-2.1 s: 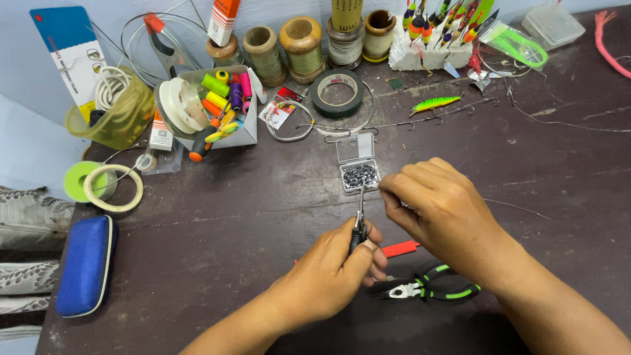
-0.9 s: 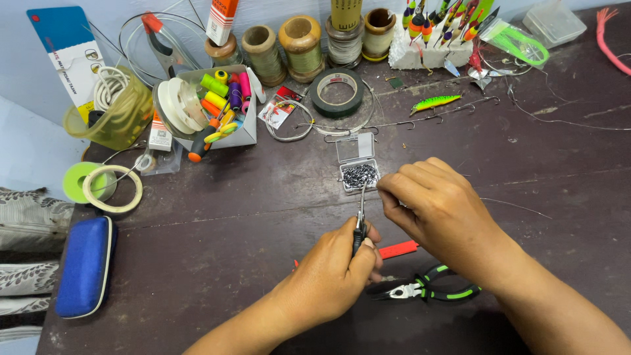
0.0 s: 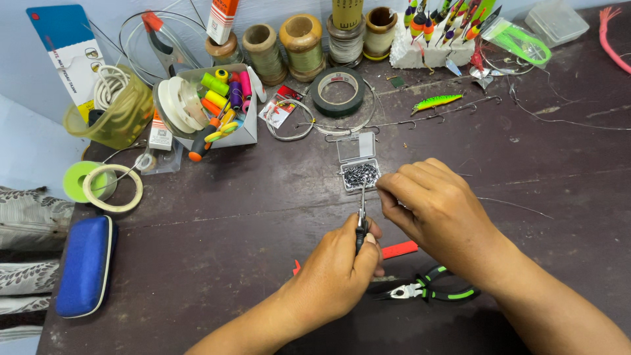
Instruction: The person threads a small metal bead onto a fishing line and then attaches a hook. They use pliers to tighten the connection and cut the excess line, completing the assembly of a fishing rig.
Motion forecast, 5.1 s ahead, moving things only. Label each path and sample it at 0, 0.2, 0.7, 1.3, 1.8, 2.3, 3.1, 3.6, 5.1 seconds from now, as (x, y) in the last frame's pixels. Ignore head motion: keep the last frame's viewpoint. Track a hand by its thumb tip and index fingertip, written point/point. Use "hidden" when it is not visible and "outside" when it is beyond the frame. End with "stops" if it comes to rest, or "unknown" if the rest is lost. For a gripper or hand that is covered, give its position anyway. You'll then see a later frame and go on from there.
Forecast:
small black-handled pliers: (362, 224) (362, 223) (363, 217) (344, 211) (352, 234) (361, 260) (323, 270) (318, 271) (328, 254)
green and black needle-nose pliers: (423, 288) (423, 288) (423, 288) (423, 288) (447, 287) (498, 213) (439, 189) (417, 202) (415, 173)
wire fishing rig with hooks: (375, 186) (375, 186) (373, 185) (358, 168) (365, 192) (378, 217) (382, 254) (373, 265) (376, 228)
left hand: (371, 237)/(378, 240) (373, 235)/(377, 237) (372, 228)/(376, 224) (352, 219)/(366, 222) (360, 248)/(373, 250) (370, 271)/(380, 272) (324, 283)/(331, 310) (316, 282)/(321, 312) (329, 268)/(341, 291)
right hand: (379, 192)/(385, 193) (380, 191)/(385, 193) (377, 187)/(383, 187) (431, 285)/(431, 251) (452, 301)/(460, 271) (477, 215)/(463, 199) (478, 134)/(453, 123) (430, 143)/(424, 141) (428, 135)/(438, 124)

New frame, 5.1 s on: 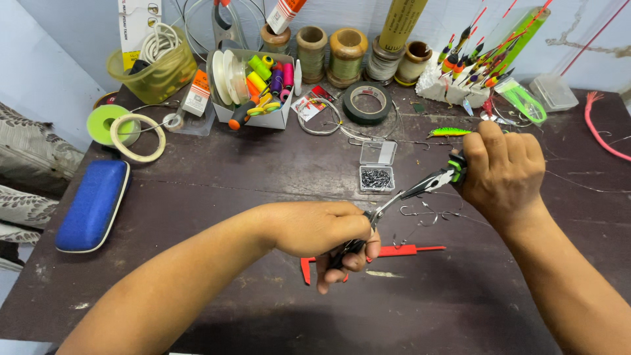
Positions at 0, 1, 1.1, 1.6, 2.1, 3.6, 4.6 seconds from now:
small black-handled pliers: (365, 227) (384, 210) (385, 210) (394, 214) (380, 190) (383, 221) (386, 234)
green and black needle-nose pliers: (453, 173) (451, 165) (453, 165) (447, 169) (514, 220) (416, 203) (412, 195)
wire fishing rig with hooks: (407, 215) (438, 191) (438, 191) (435, 186) (410, 165) (393, 200) (406, 207)
left hand: (366, 238)/(369, 262) (385, 229)/(374, 251) (384, 228)/(377, 249) (400, 224)/(398, 235) (387, 200)/(386, 190) (390, 231)/(390, 227) (394, 245)/(401, 252)
right hand: (463, 148)/(471, 141) (464, 156)/(471, 137) (456, 156)/(474, 137) (446, 169)/(470, 143) (488, 222)/(483, 208) (396, 210)/(391, 207) (426, 211)/(430, 204)

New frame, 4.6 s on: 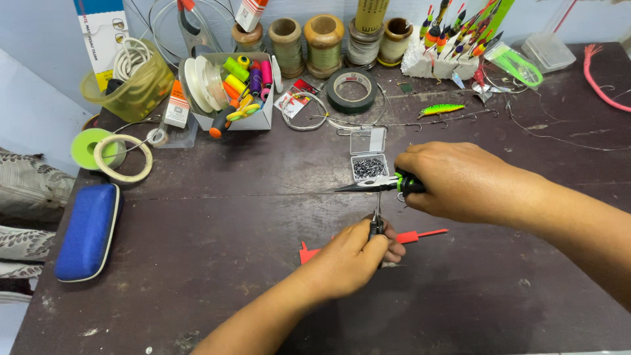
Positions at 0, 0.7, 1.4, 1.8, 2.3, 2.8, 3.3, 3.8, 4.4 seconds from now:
small black-handled pliers: (377, 224) (373, 224) (371, 223) (369, 222) (369, 222) (366, 213) (355, 201) (365, 221) (371, 230)
green and black needle-nose pliers: (397, 181) (392, 180) (390, 177) (386, 176) (389, 174) (426, 133) (391, 268) (445, 211) (423, 199)
wire fishing rig with hooks: (394, 194) (391, 193) (383, 187) (378, 186) (380, 184) (394, 181) (381, 191) (388, 195) (372, 197)
left hand: (386, 235)/(394, 240) (380, 234)/(388, 244) (378, 233)/(385, 243) (378, 227)/(382, 243) (378, 227)/(380, 242) (373, 222)/(374, 217) (366, 217)/(364, 210) (373, 234)/(373, 223) (381, 241)/(381, 231)
right hand: (414, 195)/(419, 187) (404, 193)/(410, 185) (401, 189)/(410, 183) (396, 190)/(406, 182) (397, 188)/(407, 182) (407, 148)/(406, 133) (387, 279)/(371, 280) (409, 207)/(414, 197) (391, 207)/(384, 197)

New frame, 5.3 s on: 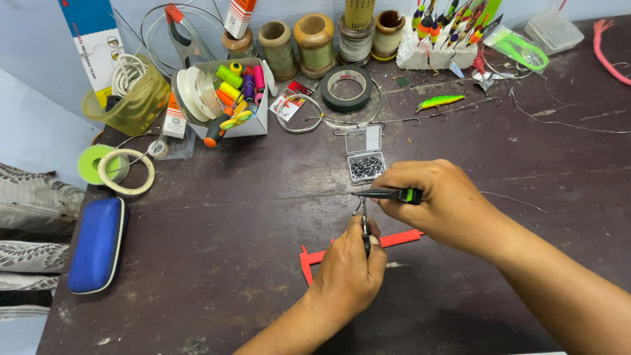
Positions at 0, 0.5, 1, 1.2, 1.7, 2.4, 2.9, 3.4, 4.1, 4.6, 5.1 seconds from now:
green and black needle-nose pliers: (407, 195) (422, 171) (434, 228) (443, 207) (421, 176) (427, 178) (425, 180) (435, 186) (441, 198) (436, 206) (429, 216)
wire fishing rig with hooks: (363, 201) (386, 204) (380, 201) (381, 203) (384, 205) (386, 206) (383, 206) (387, 204) (389, 208) (385, 213) (383, 211)
right hand: (379, 202)/(372, 198) (387, 168)/(390, 176) (419, 247)/(395, 205) (434, 224)/(408, 175) (454, 159)/(423, 147) (457, 156)/(428, 145) (460, 153)/(434, 150) (447, 175)/(447, 177) (436, 218)/(441, 208) (426, 233)/(453, 239) (422, 238)/(425, 251)

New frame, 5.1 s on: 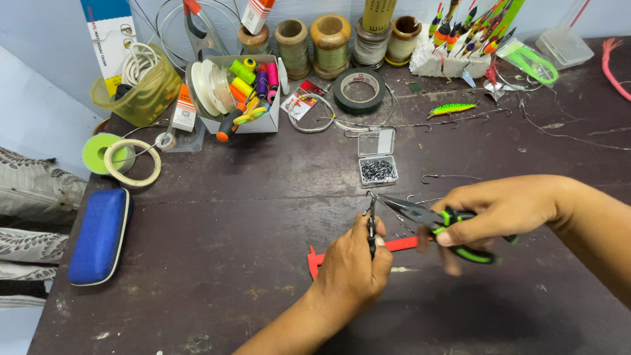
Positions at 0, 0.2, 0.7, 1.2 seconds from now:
small black-handled pliers: (372, 230) (366, 227) (364, 224) (361, 223)
green and black needle-nose pliers: (446, 223) (440, 204) (436, 199) (428, 205)
wire fishing rig with hooks: (396, 216) (390, 211) (388, 208) (384, 210)
left hand: (378, 246)/(381, 231) (375, 243)/(375, 223) (374, 237)/(374, 226) (371, 235)/(373, 226)
right hand: (438, 245)/(439, 257) (436, 224)/(420, 213) (469, 192)/(451, 170) (461, 196)/(449, 175)

